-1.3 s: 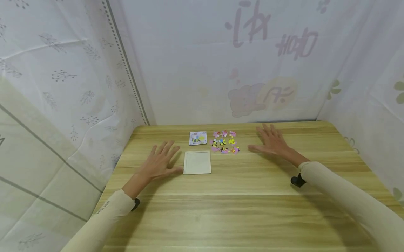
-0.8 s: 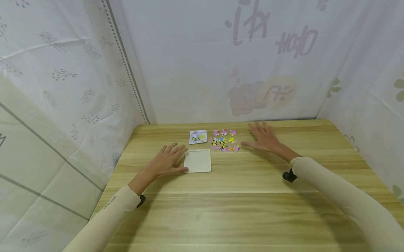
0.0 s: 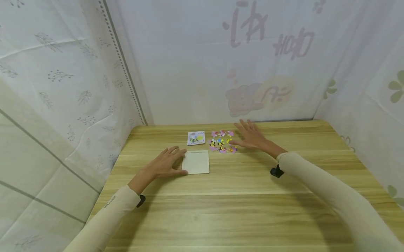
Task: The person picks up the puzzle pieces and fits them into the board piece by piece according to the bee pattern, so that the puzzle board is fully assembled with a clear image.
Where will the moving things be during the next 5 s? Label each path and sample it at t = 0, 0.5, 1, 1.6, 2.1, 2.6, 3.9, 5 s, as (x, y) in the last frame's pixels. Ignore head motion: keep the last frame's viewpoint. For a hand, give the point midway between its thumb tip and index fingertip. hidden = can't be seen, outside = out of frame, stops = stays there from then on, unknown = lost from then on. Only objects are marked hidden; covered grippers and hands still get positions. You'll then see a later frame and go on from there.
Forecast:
pink corner puzzle piece: (214, 134) (214, 134) (214, 134) (214, 134) (213, 134) (211, 136) (195, 152) (189, 154)
right hand: (230, 133) (222, 132) (215, 132) (210, 135) (209, 135) (208, 137) (191, 153) (185, 157)

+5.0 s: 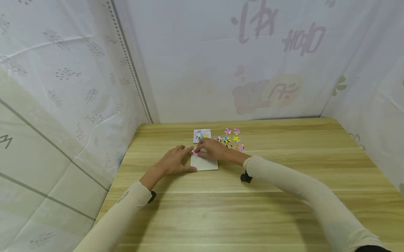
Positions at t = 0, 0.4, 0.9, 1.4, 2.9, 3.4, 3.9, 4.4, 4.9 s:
right hand: (192, 155) (192, 154) (196, 151) (206, 143) (220, 132) (218, 132) (217, 132) (218, 132) (216, 138)

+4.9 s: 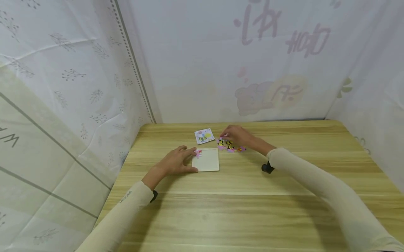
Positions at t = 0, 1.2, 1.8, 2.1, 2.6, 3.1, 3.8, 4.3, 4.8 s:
pink edge puzzle piece: (224, 137) (207, 151) stops
right hand: (218, 139) (204, 152) (200, 154) (200, 155) (200, 155) (200, 155) (214, 143) (228, 134) (235, 133)

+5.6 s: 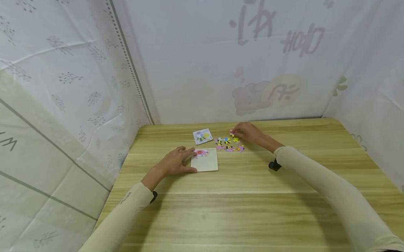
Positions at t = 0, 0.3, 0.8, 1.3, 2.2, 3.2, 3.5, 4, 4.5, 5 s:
pink corner puzzle piece with yellow tab: (232, 133) (230, 135) (224, 140) (216, 148) (210, 153) stops
right hand: (229, 135) (226, 137) (219, 143) (213, 150) (206, 155) (207, 152) (211, 146) (214, 141) stops

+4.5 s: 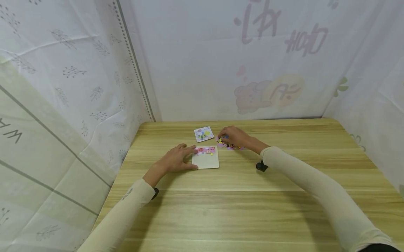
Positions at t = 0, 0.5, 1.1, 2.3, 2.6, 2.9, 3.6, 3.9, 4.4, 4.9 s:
pink puzzle piece with bee tail: (220, 139) (220, 139) (216, 145) (205, 152) (201, 154) (199, 155) stops
right hand: (215, 139) (216, 139) (213, 146) (202, 153) (199, 155) (197, 156) stops

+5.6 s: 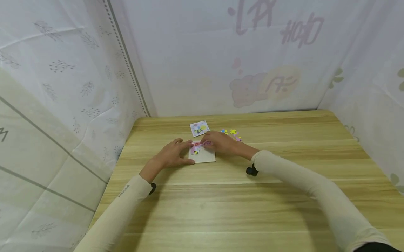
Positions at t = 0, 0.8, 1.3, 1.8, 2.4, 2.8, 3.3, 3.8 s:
blue and yellow striped puzzle piece: (224, 132) (224, 132) (224, 133) (223, 133) (220, 135) (217, 138) (211, 142) (205, 147)
right hand: (199, 146) (215, 138) (221, 134) (220, 134) (217, 136) (214, 139) (209, 143) (203, 149)

